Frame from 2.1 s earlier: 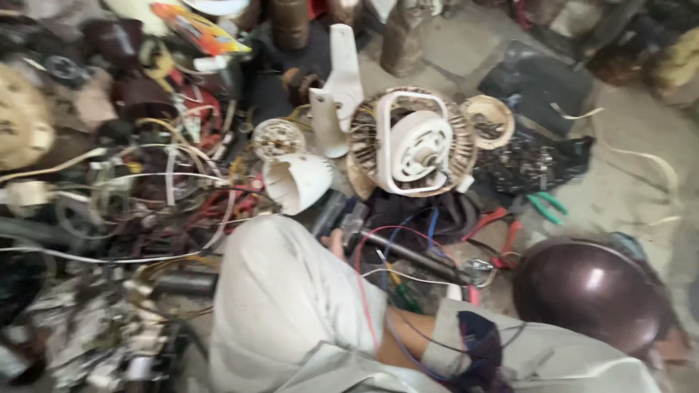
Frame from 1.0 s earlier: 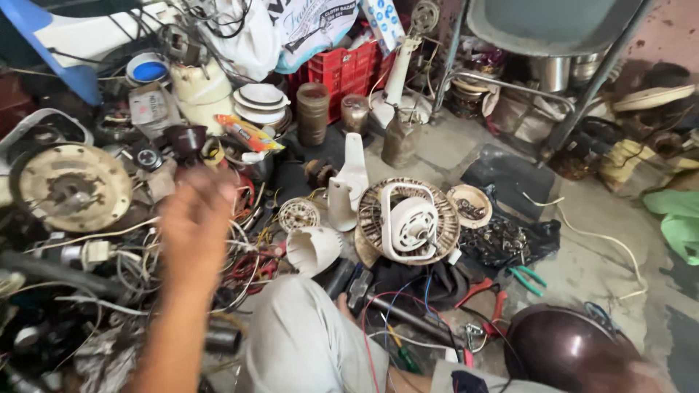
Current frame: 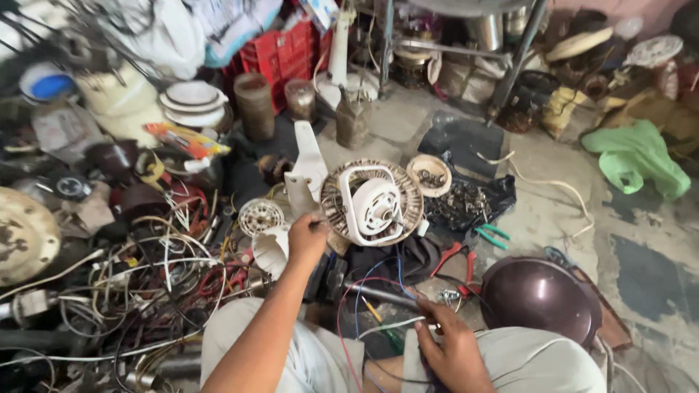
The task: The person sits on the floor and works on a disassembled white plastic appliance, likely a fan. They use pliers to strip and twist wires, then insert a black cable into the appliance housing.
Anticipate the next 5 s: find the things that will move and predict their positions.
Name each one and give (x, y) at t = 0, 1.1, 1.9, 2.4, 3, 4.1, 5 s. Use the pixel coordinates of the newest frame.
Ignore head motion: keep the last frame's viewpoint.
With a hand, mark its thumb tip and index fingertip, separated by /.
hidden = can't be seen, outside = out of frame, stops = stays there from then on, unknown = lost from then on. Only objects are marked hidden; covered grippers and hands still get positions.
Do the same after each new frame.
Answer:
black cable sleeve: hidden hidden hidden (351, 263) (468, 277) (382, 230) (376, 248)
bunch of red, blue and black wires: (355, 317) (341, 306) (341, 306) (346, 319) (356, 340) (319, 279) (318, 287)
left hand: (328, 224)/(326, 219) (284, 199)/(281, 195) (271, 199)/(271, 192) (343, 264)/(350, 258) (418, 269)/(422, 260) (368, 201)/(368, 199) (368, 205)/(366, 198)
right hand: (420, 325)/(422, 302) (413, 265)/(423, 247) (415, 239)/(422, 230) (515, 288)/(518, 281) (429, 283)/(430, 273) (384, 207)/(386, 193) (378, 211)/(379, 201)

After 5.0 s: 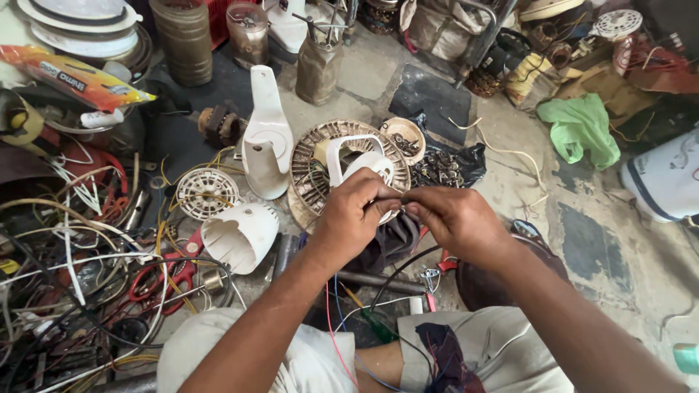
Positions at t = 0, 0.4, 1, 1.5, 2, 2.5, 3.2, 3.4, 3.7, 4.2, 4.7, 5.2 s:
black cable sleeve: (411, 260) (425, 276) (426, 272) (447, 160) (436, 262) (451, 282) (440, 283) (432, 286) (433, 289) (438, 285) stops
bunch of red, blue and black wires: (333, 311) (332, 305) (335, 306) (318, 286) (329, 316) (330, 318) (321, 315) (322, 316) (325, 320) (327, 315) (326, 310) (325, 320)
left hand: (396, 203)/(393, 195) (399, 207)/(396, 194) (401, 205)/(405, 192) (327, 149)/(327, 144) (380, 182)/(376, 176) (379, 193)/(375, 188) (378, 198)/(376, 192) (378, 201)/(378, 193) (384, 202)/(381, 196) (383, 207)/(380, 202) (380, 207)/(378, 199) (383, 204)/(378, 195)
right hand: (408, 211)/(406, 196) (417, 206)/(422, 220) (422, 201)/(428, 230) (520, 180)/(509, 176) (414, 205)/(412, 186) (410, 205)/(406, 194) (400, 214)/(396, 202) stops

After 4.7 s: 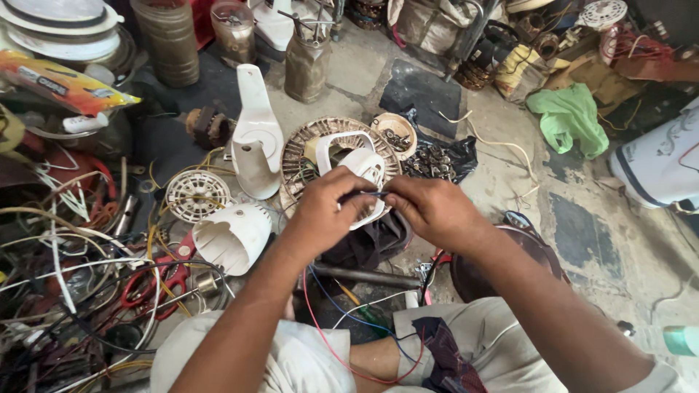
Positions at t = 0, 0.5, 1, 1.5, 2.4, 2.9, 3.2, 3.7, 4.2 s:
black cable sleeve: (430, 273) (427, 273) (423, 275) (425, 278) (464, 224) (481, 233) (470, 230) (445, 285) (437, 286)
bunch of red, blue and black wires: (320, 306) (320, 316) (317, 311) (322, 313) (336, 302) (355, 289) (348, 293) (340, 309) (332, 316)
left hand: (372, 200)/(369, 192) (375, 196)/(369, 188) (372, 200)/(370, 190) (373, 202)/(369, 192) (359, 211)/(355, 208) (366, 206)/(364, 205) (371, 207)/(372, 199) (381, 212)/(383, 206) (374, 211)/(374, 205)
right hand: (389, 204)/(389, 194) (388, 203)/(391, 196) (387, 206)/(387, 198) (390, 207)/(391, 202) (377, 217)/(381, 214) (390, 219)/(386, 211) (388, 216)/(382, 211) (396, 219)/(391, 215) (392, 218)/(393, 219)

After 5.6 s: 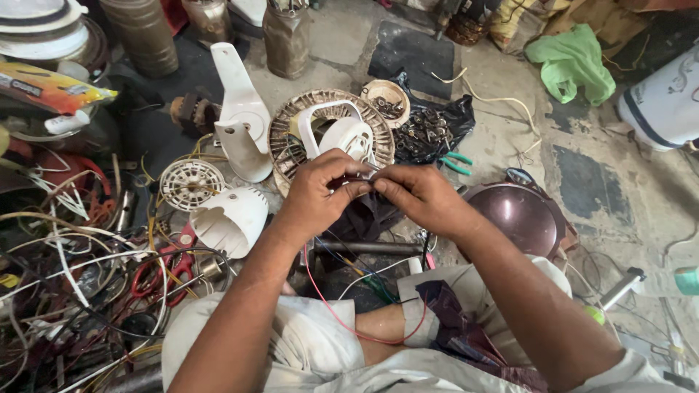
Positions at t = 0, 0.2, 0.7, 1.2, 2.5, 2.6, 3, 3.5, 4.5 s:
black cable sleeve: (426, 245) (427, 229) (448, 135) (414, 180) (463, 146) (465, 142) (487, 131) (480, 177) (464, 172)
bunch of red, blue and black wires: (322, 286) (321, 282) (305, 276) (328, 266) (321, 250) (318, 245) (322, 241) (334, 254) (311, 252)
left hand: (368, 190)/(370, 172) (344, 154)/(347, 144) (324, 143)/(323, 135) (391, 180)/(380, 183) (411, 214)/(399, 227) (414, 217)/(403, 228) (429, 225)/(414, 233) (436, 255)/(423, 261) (413, 247)/(401, 252)
right hand: (377, 187)/(374, 184) (394, 180)/(391, 171) (492, 154)/(486, 153) (479, 153)/(469, 159) (437, 167)/(420, 174) (439, 168)/(424, 176) (450, 154)/(435, 174) (513, 123)/(490, 133) (497, 118)/(489, 121)

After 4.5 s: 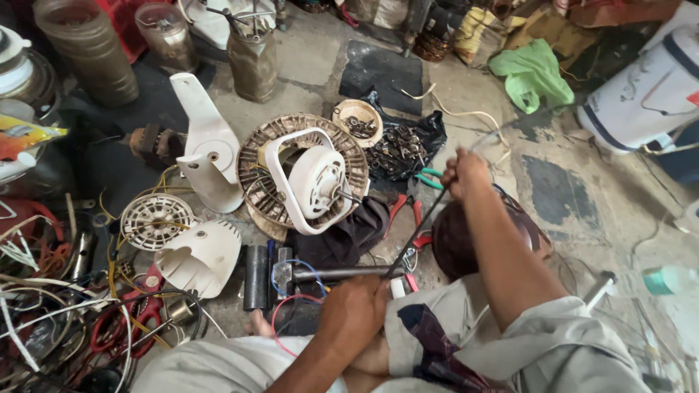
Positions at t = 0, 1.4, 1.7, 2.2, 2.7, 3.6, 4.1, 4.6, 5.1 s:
black cable sleeve: (435, 204) (423, 241) (426, 237) (426, 237) (424, 238) (419, 238) stops
bunch of red, blue and black wires: (284, 300) (345, 354) (349, 356) stops
left hand: (387, 287)/(376, 293) (340, 257)/(339, 243) (343, 261)/(346, 243) (345, 262)/(343, 253) (344, 267)/(344, 266) (347, 264)/(342, 262) (350, 267)/(345, 263) (344, 271)/(338, 268) (345, 272)/(338, 270)
right hand: (464, 147)/(457, 151) (362, 256)/(354, 238) (363, 254)/(355, 238) (363, 259)/(357, 247) (362, 265)/(355, 252) (360, 268)/(359, 259) (357, 272)/(360, 265) stops

